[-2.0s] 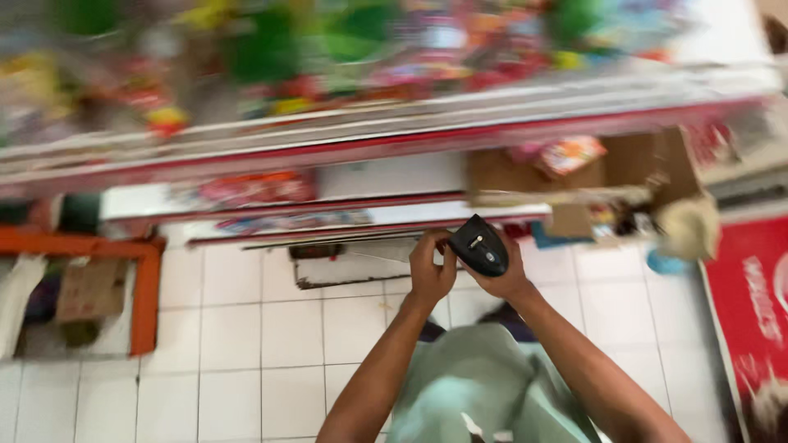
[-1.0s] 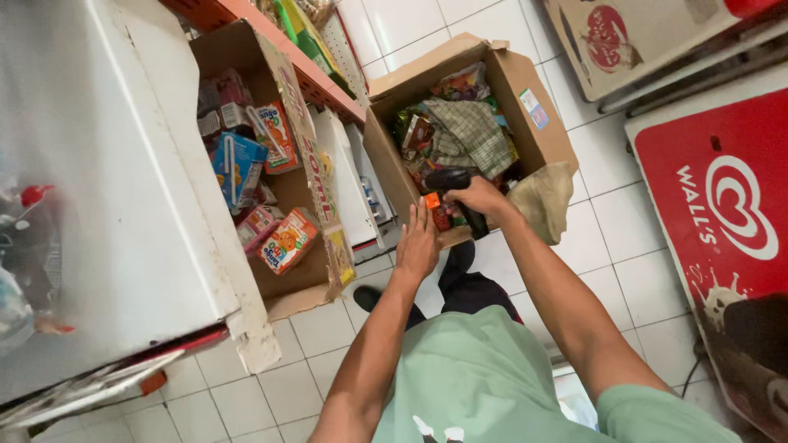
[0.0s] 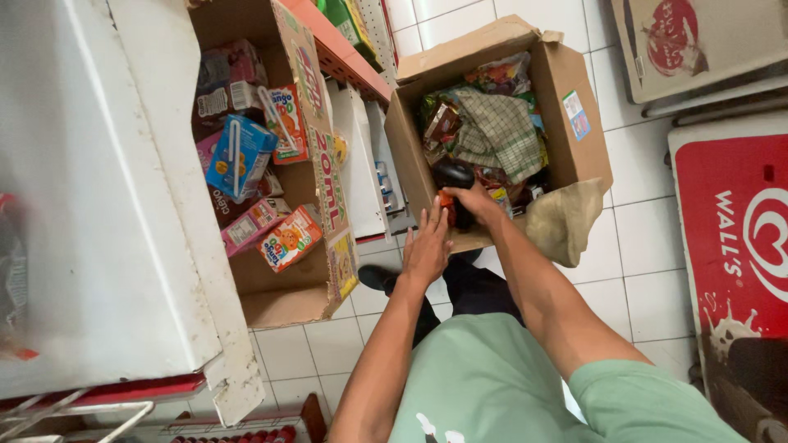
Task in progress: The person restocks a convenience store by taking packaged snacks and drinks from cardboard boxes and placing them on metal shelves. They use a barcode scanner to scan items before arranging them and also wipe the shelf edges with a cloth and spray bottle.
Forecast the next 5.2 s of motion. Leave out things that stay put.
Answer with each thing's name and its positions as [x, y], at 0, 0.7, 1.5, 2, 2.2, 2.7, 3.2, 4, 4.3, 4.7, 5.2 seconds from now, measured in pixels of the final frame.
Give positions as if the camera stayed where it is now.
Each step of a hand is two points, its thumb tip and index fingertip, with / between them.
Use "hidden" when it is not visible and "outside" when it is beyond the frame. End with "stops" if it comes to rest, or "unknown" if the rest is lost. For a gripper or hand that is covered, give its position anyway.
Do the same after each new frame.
black barcode scanner: [454, 178] [453, 185] [516, 249] [531, 245] [521, 267] [492, 314] [479, 306] [153, 399] [96, 404] [36, 393] [40, 381]
red-orange tea carton: [446, 206] [446, 207] [485, 230] [460, 266] [449, 260] [468, 260] [410, 332] [103, 392] [35, 387] outside outside
left hand: [450, 244]/[444, 210] [450, 244]/[446, 208] [476, 233]/[469, 207] [451, 257]/[473, 245] [433, 252]/[453, 236] [455, 250]/[475, 232] [397, 368]/[406, 321] [129, 403]/[115, 366] [67, 395]/[34, 377] [28, 357]/outside [7, 348]/outside
right hand: [446, 190]/[452, 180] [442, 190]/[447, 190] [500, 273]/[488, 246] [504, 255]/[509, 232] [496, 287]/[499, 269] [493, 334]/[497, 314] [450, 337]/[457, 301] [149, 413]/[126, 389] [104, 417]/[66, 384] [51, 410]/[9, 377] [58, 399]/[8, 355]

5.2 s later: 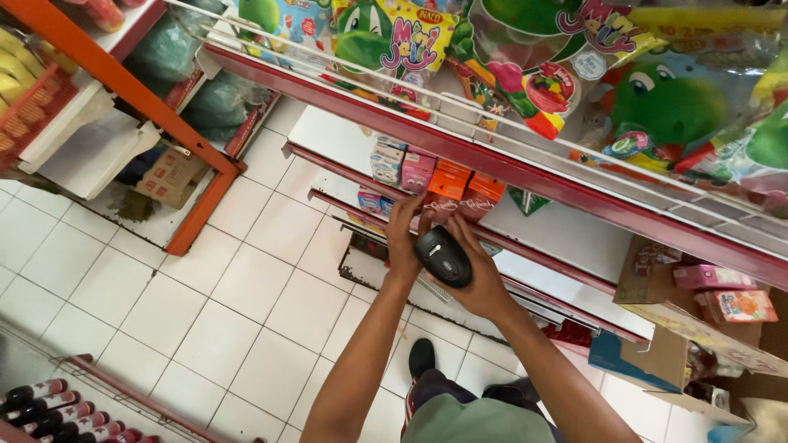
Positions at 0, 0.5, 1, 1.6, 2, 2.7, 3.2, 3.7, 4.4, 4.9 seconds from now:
black barcode scanner: [443, 256] [456, 240] [506, 268] [698, 415] [764, 441] [778, 423] outside outside outside outside
green checkered cloth: [723, 330] [723, 330] [723, 330] [723, 330] [723, 330] [723, 330] outside outside outside outside
left hand: [433, 210]/[424, 191] [436, 198]/[425, 199] [442, 224]/[438, 223] [679, 408]/[679, 407] [751, 412]/[752, 407] [735, 370]/[723, 354] [786, 357]/[787, 353] [748, 365]/[740, 357] [692, 326]/[679, 322] [702, 351]/[688, 343]
right hand: [429, 281]/[454, 218] [436, 263]/[462, 215] [480, 285]/[492, 262] [674, 407]/[671, 405] [755, 436]/[736, 430] [779, 419]/[755, 409] outside outside outside outside

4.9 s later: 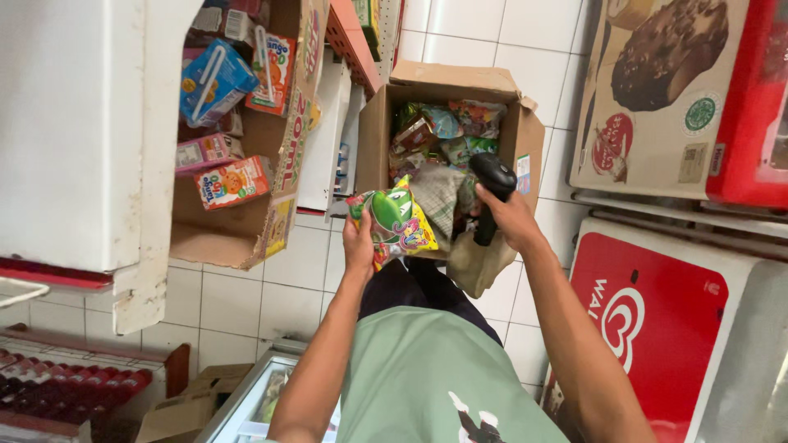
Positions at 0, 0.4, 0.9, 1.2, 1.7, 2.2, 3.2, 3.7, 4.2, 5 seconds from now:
black barcode scanner: [491, 181] [470, 195] [523, 216] [525, 252] [461, 288] [481, 298] [489, 258] [456, 264] [467, 178] [475, 174]
yellow Mini Jelly bag: [393, 221] [427, 266] outside outside outside hidden outside [374, 387] [374, 359] hidden
left hand: [366, 210]/[369, 201] [407, 218]/[403, 200] [473, 266]/[463, 209] [431, 269]/[453, 255] [359, 266]/[371, 244] [368, 276]/[386, 248] [423, 242]/[426, 225] [418, 231]/[420, 214] [385, 250]/[382, 235] [408, 307]/[389, 239]
right hand: [477, 190]/[477, 187] [454, 219]/[454, 206] [511, 239]/[496, 218] [492, 274]/[496, 263] [418, 313]/[426, 299] [429, 306]/[448, 301] [455, 272]/[460, 266] [432, 292]/[440, 280] [460, 198]/[466, 197] [471, 262]/[467, 232]

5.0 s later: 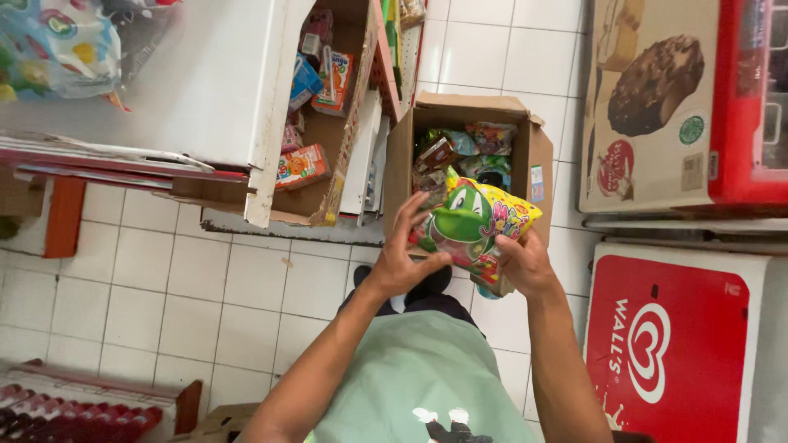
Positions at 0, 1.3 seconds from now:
yellow Mini Jelly bag: [475, 225] outside
left hand: [449, 262]/[430, 204] outside
right hand: [500, 236]/[493, 214] [3, 282]/[31, 229]

